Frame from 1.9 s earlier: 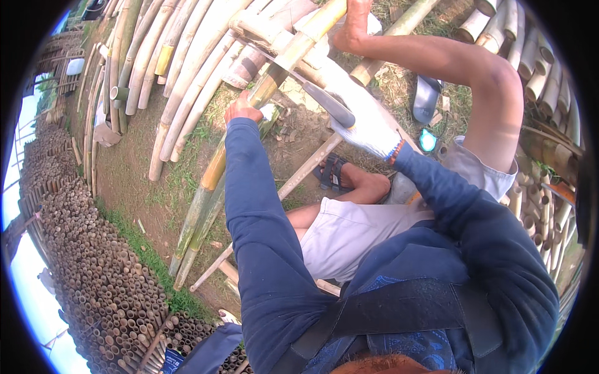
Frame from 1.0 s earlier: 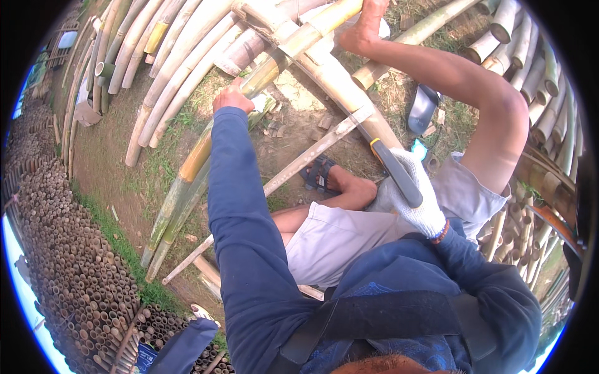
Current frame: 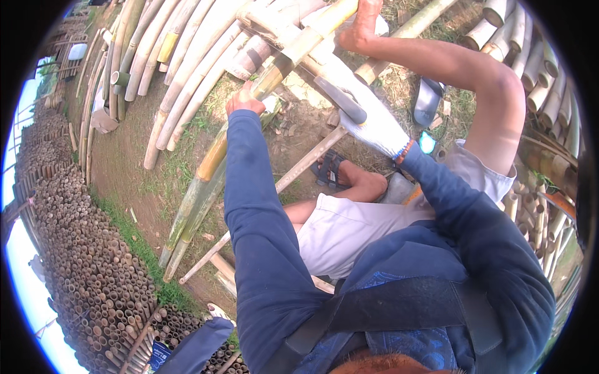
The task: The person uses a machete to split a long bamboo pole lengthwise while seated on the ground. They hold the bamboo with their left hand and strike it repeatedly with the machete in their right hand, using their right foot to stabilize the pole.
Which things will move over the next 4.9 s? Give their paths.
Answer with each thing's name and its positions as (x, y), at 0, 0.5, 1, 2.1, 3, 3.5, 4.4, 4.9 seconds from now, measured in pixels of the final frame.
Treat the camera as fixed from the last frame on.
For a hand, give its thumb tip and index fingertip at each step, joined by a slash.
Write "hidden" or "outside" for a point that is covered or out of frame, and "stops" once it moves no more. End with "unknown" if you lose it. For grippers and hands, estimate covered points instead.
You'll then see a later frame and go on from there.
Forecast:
hand saw with grey and orange handle: (315, 79) (289, 53) (336, 97) (396, 152) (294, 49) (340, 92) (350, 110) (316, 77)
right hand: (346, 121)/(344, 92) (315, 92)/(318, 65) (359, 137)/(357, 107) (408, 183)/(405, 153) (315, 84)/(316, 62) (366, 131)/(365, 103) (376, 152)/(372, 123) (347, 114)/(346, 89)

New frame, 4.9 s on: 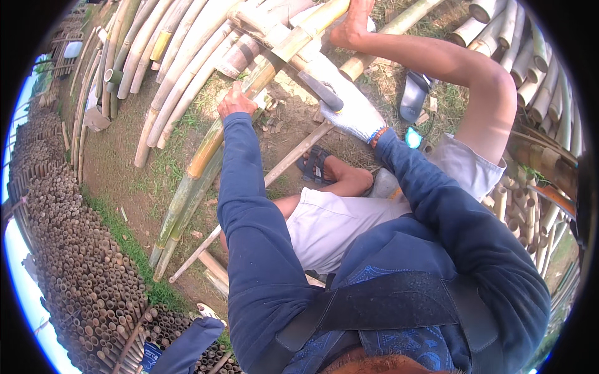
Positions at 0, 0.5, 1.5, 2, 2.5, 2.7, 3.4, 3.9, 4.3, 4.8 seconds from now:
hand saw with grey and orange handle: (299, 74) (308, 73) (371, 138) (364, 136) (314, 88) (317, 90) (297, 73) (333, 105) (362, 138) (329, 102)
left hand: (249, 100)/(240, 84) (247, 99)/(239, 84) (247, 105)/(240, 87) (246, 103)/(238, 87) (247, 96)/(240, 77) (267, 80)/(257, 59) (281, 76)/(262, 61) (276, 79)/(263, 63) (280, 80)/(260, 64) (282, 79)/(260, 62)
right hand: (329, 108)/(329, 84) (333, 113)/(332, 89) (385, 169)/(383, 140) (381, 170)/(377, 140) (337, 119)/(337, 96) (338, 123)/(339, 98) (326, 112)/(326, 84) (354, 144)/(351, 114) (379, 173)/(375, 141) (353, 143)/(350, 113)

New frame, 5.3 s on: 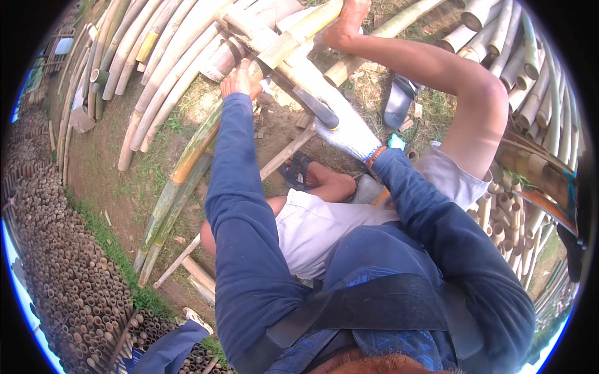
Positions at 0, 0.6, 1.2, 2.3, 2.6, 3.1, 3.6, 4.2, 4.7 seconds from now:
hand saw with grey and orange handle: (295, 90) (288, 85) (290, 87) (305, 83) (299, 87) (294, 95) (282, 85) (296, 98) (298, 95)
long green-yellow bamboo pole: (196, 146) (197, 147) (196, 151) (193, 156) (190, 162) (194, 157) (193, 153) stops
left hand: (261, 82)/(246, 64) (263, 83)/(245, 66) (261, 81)/(253, 66) (259, 89)/(252, 70) (252, 94)/(243, 76) (253, 94)/(241, 79) (265, 84)/(246, 66) stops
right hand: (320, 128)/(321, 102) (308, 120)/(307, 94) (306, 120)/(308, 98) (324, 113)/(324, 97) (313, 118)/(311, 97) (310, 127)/(308, 104) (303, 119)/(303, 96) (318, 137)/(316, 109) (322, 138)/(320, 114)

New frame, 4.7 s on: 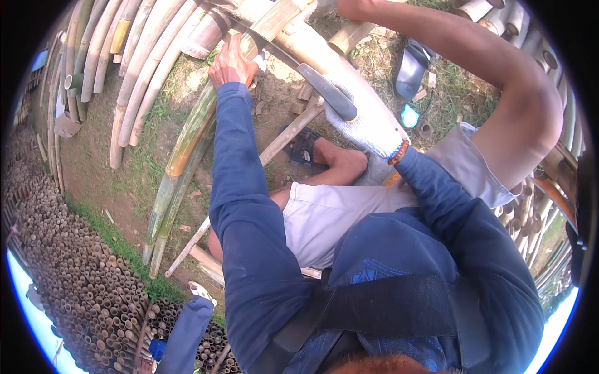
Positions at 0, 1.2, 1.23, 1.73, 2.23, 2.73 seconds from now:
hand saw with grey and orange handle: (301, 67) (350, 123) (350, 122) (358, 114) (359, 114) (565, 160)
long green-yellow bamboo pole: (187, 137) (185, 151) (184, 151) (161, 168) (174, 161) (177, 157)
left hand: (255, 56)/(238, 36) (238, 71)/(227, 53) (239, 72)/(228, 53) (204, 85)/(188, 74) (220, 85)/(203, 67) (229, 90)/(216, 77)
right hand: (333, 117)/(329, 88) (373, 170)/(370, 137) (373, 169)/(370, 136) (380, 154)/(378, 126) (384, 151)/(382, 123) (558, 260)/(571, 236)

